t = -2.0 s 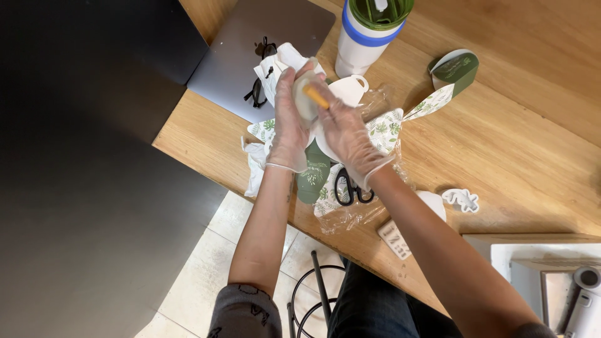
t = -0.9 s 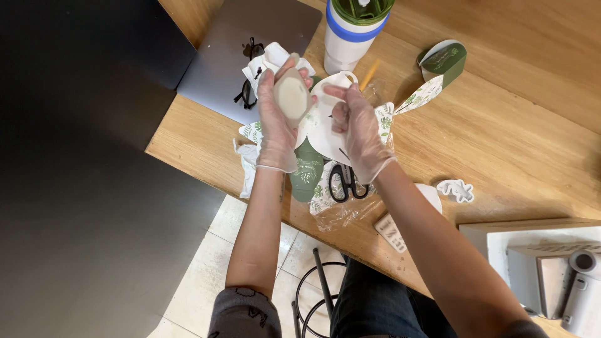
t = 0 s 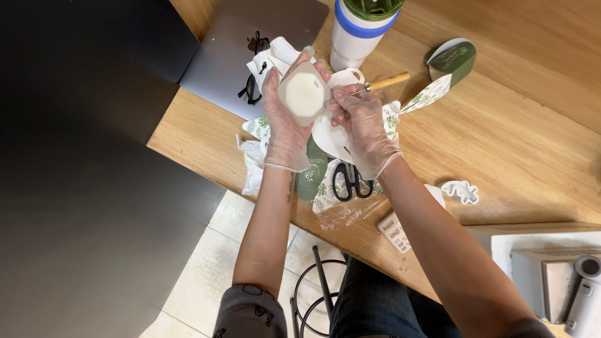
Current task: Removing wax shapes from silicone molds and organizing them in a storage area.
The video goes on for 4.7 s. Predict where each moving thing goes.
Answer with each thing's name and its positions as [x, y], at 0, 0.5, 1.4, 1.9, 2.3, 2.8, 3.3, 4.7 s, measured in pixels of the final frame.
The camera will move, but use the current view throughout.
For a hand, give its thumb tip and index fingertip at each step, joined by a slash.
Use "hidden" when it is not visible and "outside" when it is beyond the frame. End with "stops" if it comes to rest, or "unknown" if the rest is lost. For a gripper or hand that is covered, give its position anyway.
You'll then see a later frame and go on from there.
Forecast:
square beige silicone mold: [304, 94] [300, 92] [299, 95] [301, 92] [301, 92] [293, 93] [297, 100] [478, 309]
white octagonal wax tablet: [304, 94] [300, 92] [298, 95] [301, 93] [300, 93] [293, 93] [297, 100] [478, 309]
wooden-handled needle tool: [374, 86] [377, 78] [373, 96] [366, 98] [360, 101] [358, 104] [364, 102] hidden
left hand: [271, 71]/[304, 54] [267, 70]/[298, 50] [264, 73]/[296, 53] [268, 68]/[303, 54] [269, 66]/[306, 54] [265, 61]/[307, 53] [276, 69]/[308, 68] [477, 280]/[497, 252]
right hand: [337, 91]/[337, 92] [355, 88]/[346, 104] [358, 85]/[356, 93] [357, 87]/[351, 95] [351, 91]/[346, 96] [342, 96]/[339, 102] [343, 96]/[341, 101] [482, 211]/[497, 197]

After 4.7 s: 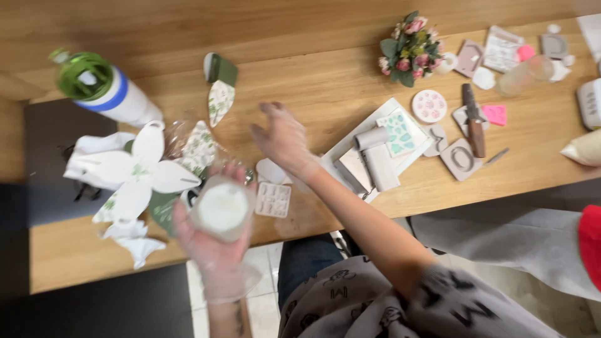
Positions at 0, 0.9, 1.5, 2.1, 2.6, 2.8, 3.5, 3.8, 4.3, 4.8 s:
square beige silicone mold: [223, 208] [374, 196] [375, 192] [377, 195] [376, 193] [377, 190] [374, 187] [377, 192] [368, 183] [374, 177]
white octagonal wax tablet: [223, 208] [373, 196] [373, 192] [376, 195] [375, 193] [377, 190] [373, 187] [376, 192] [367, 183] [373, 178]
left hand: [178, 199]/[216, 165] [350, 174]/[354, 169] [336, 176]/[339, 168] [335, 177]/[339, 170] [334, 176]/[336, 169] [337, 176]/[340, 170] [334, 166]/[342, 161] [340, 166]/[344, 166] [328, 167]/[332, 165] [333, 164]/[340, 164]
right hand: [259, 128]/[266, 110] [402, 181]/[402, 192] [410, 182]/[412, 189] [421, 184]/[422, 193] [422, 184]/[421, 194] [423, 173]/[417, 182] [401, 199]/[408, 196] [409, 204]/[411, 196] [402, 197]/[404, 189] [407, 181]/[410, 176]

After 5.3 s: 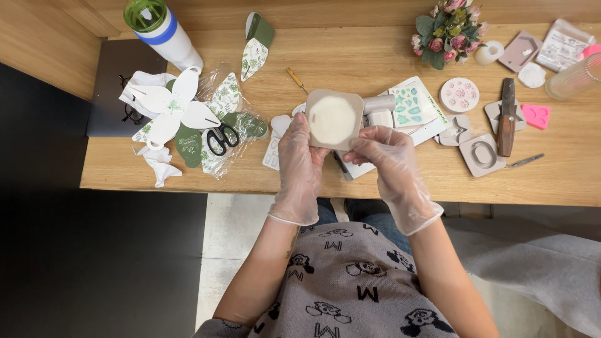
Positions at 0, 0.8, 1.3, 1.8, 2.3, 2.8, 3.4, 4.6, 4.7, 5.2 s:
square beige silicone mold: [333, 119] [339, 140] [340, 143] [338, 145] [338, 153] [338, 163] [337, 150] [331, 147] [326, 141] [257, 146]
white octagonal wax tablet: [332, 119] [338, 140] [339, 143] [337, 145] [337, 153] [337, 162] [336, 150] [330, 147] [326, 141] [257, 146]
left hand: [297, 112]/[309, 114] [317, 112]/[322, 114] [317, 119]/[322, 120] [315, 120]/[318, 124] [326, 124]/[328, 131] [329, 131]/[332, 141] [320, 121]/[322, 128] [309, 112]/[316, 120] [292, 107]/[309, 113] [218, 137]/[248, 122]
right hand: [353, 144]/[356, 141] [363, 147]/[367, 142] [373, 150]/[373, 146] [371, 152]/[371, 150] [360, 135]/[354, 124] [356, 140]/[355, 136] [363, 138]/[360, 128] [356, 142]/[356, 127] [352, 137]/[353, 126] [305, 92]/[309, 92]

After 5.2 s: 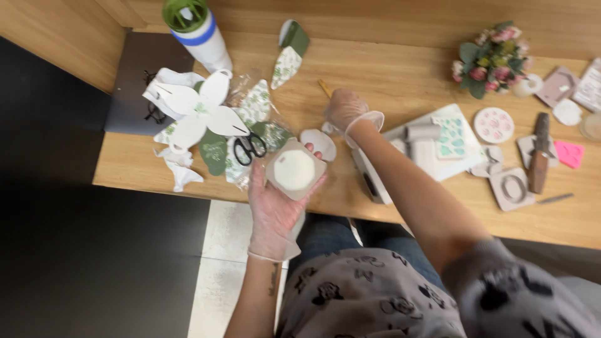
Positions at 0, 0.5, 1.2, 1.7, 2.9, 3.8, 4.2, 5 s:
square beige silicone mold: [295, 170] [280, 153] [409, 173] [425, 182] [436, 189] [442, 200] stops
white octagonal wax tablet: [295, 170] [280, 153] [409, 173] [425, 182] [435, 189] [441, 201] stops
wooden-handled needle tool: [328, 92] [323, 93] [486, 194] [497, 208] [510, 206] [528, 200] stops
left hand: [255, 158]/[286, 143] [235, 133]/[275, 112] [375, 132]/[419, 122] [395, 137]/[442, 133] [408, 145]/[461, 143] [440, 164]/[469, 158] [441, 166]/[467, 159] [434, 159]/[468, 158]
right hand: [335, 111]/[338, 111] [327, 101]/[333, 102] [447, 177]/[457, 181] [456, 183]/[466, 190] [467, 185]/[481, 190] [477, 190]/[492, 190] [477, 189]/[493, 189] [481, 187]/[502, 185]

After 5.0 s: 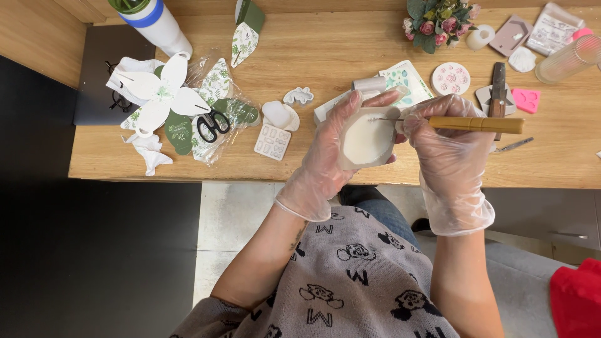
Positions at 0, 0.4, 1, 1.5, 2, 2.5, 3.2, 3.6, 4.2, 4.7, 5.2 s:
square beige silicone mold: [369, 137] [367, 139] [367, 136] [368, 136] [369, 137] [373, 134] [382, 132] [380, 138] [369, 145] [367, 145] [370, 154]
white octagonal wax tablet: [368, 138] [366, 140] [366, 137] [367, 137] [368, 137] [370, 135] [381, 133] [378, 138] [368, 143] [365, 141] [365, 152]
wooden-handled needle tool: [449, 123] [444, 128] [447, 130] [444, 130] [443, 131] [471, 123] [467, 121] [466, 118] [455, 117] [437, 115] [444, 114]
left hand: [353, 95]/[395, 94] [349, 93]/[395, 93] [350, 91]/[393, 87] [352, 92]/[393, 87] [349, 91]/[392, 89] [346, 86]/[383, 83] [352, 94]/[369, 103] [353, 99]/[365, 115] [346, 103]/[359, 115] [340, 113]/[346, 122] [342, 133]/[351, 132]
right hand: [411, 121]/[428, 117] [406, 126]/[421, 126] [406, 125]/[418, 125] [404, 125]/[419, 125] [403, 125]/[419, 125] [426, 114]/[441, 120] [424, 109]/[441, 115] [428, 112]/[437, 113] [417, 116]/[426, 119] [406, 118]/[413, 121] [405, 120]/[412, 124]

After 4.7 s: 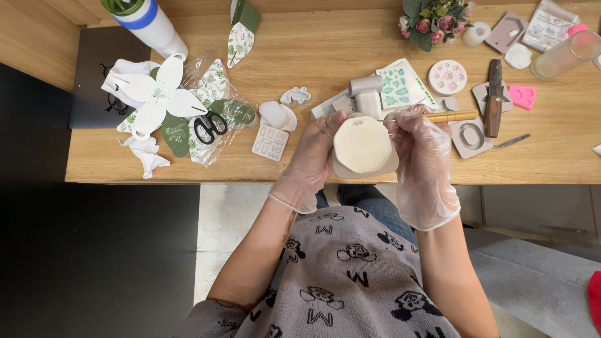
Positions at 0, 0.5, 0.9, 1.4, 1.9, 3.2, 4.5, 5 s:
square beige silicone mold: [364, 147] [368, 156] [364, 160] [354, 151] [334, 138] [330, 136] [327, 163] [307, 147]
white octagonal wax tablet: [362, 144] [363, 154] [359, 157] [349, 148] [329, 134] [328, 128] [345, 161] [417, 110]
wooden-handled needle tool: [432, 118] [439, 117] [417, 123] [454, 121] [383, 128] [376, 125] [389, 128] [463, 93]
left hand: [337, 117]/[344, 126] [340, 136]/[349, 135] [339, 133]/[349, 137] [326, 126]/[335, 128] [303, 114]/[312, 116] [303, 115]/[306, 103] [323, 136]/[326, 143] [295, 129]/[298, 125]
right hand: [403, 121]/[409, 124] [401, 123]/[408, 126] [393, 128]/[398, 131] [430, 114]/[430, 120] [367, 128]/[363, 134] [342, 134]/[351, 118] [356, 145]/[355, 142] [440, 92]/[436, 90]

